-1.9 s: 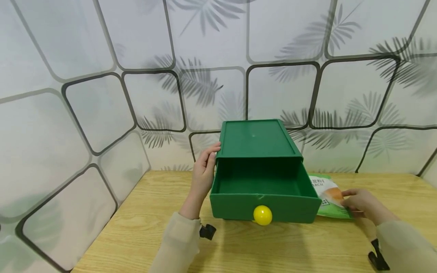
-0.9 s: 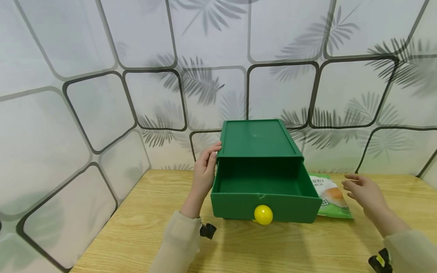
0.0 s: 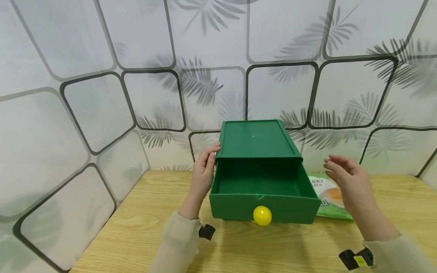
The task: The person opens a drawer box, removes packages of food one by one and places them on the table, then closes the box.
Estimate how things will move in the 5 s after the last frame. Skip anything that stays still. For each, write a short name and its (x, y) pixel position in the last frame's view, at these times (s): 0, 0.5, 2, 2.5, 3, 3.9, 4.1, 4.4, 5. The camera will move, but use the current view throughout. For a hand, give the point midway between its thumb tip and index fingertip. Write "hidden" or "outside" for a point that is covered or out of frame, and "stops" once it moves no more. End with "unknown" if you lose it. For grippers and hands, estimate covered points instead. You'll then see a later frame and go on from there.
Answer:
right hand: (327, 161) (332, 152) (317, 163) (292, 192) (262, 228) (262, 224) (262, 224) (261, 221) (260, 212)

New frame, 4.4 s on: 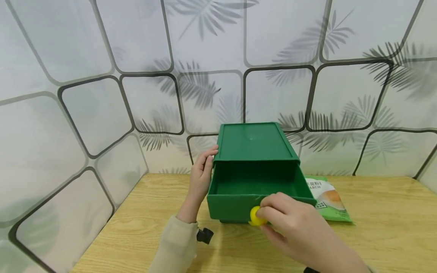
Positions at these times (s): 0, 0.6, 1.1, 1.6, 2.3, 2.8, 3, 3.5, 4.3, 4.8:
green drawer with yellow knob: (260, 196) (259, 191) (259, 186) (258, 185) (258, 181) (257, 180) (257, 179) (256, 177) (256, 174) (255, 172)
right hand: (257, 224) (257, 214) (257, 206) (254, 201) (255, 200) (254, 199) (254, 197) (254, 193) (254, 190) (254, 189)

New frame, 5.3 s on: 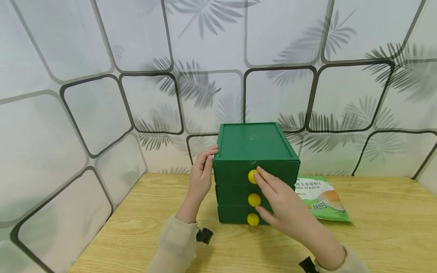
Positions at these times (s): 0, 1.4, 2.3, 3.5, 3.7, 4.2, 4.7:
right hand: (254, 190) (253, 196) (249, 205) stops

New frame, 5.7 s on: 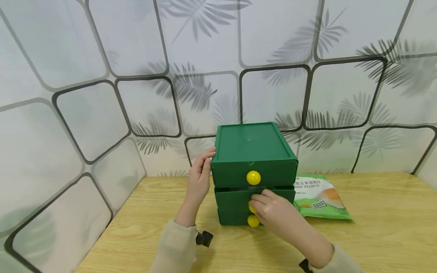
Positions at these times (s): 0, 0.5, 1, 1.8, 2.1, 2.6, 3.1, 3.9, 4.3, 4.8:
green drawer with yellow knob: (254, 202) (255, 205) (256, 210) (257, 214) (257, 216) (257, 220) (259, 223) (259, 225) (259, 226) (259, 229)
right hand: (251, 208) (254, 213) (253, 218) (255, 230) (253, 232) (254, 239) (253, 246) (251, 258) (251, 261) (252, 265)

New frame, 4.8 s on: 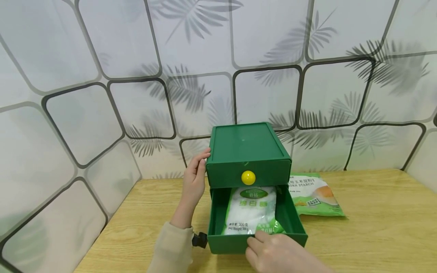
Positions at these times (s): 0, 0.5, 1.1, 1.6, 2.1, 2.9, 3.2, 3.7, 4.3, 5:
white and green sugar bag: (251, 212) (251, 212) (251, 212) (251, 212) (251, 212) (251, 212) (251, 212) (251, 212) (249, 216) (243, 216)
right hand: (248, 265) (249, 268) (250, 272) outside outside (256, 227) (268, 223) (275, 233) (273, 239) (268, 228)

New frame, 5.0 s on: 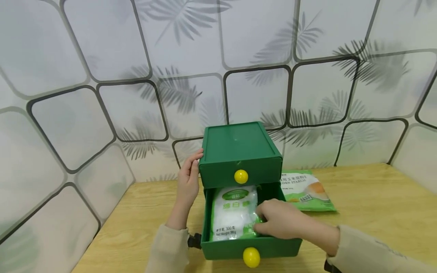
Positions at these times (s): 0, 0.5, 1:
right hand: (261, 225) (255, 210) (254, 200)

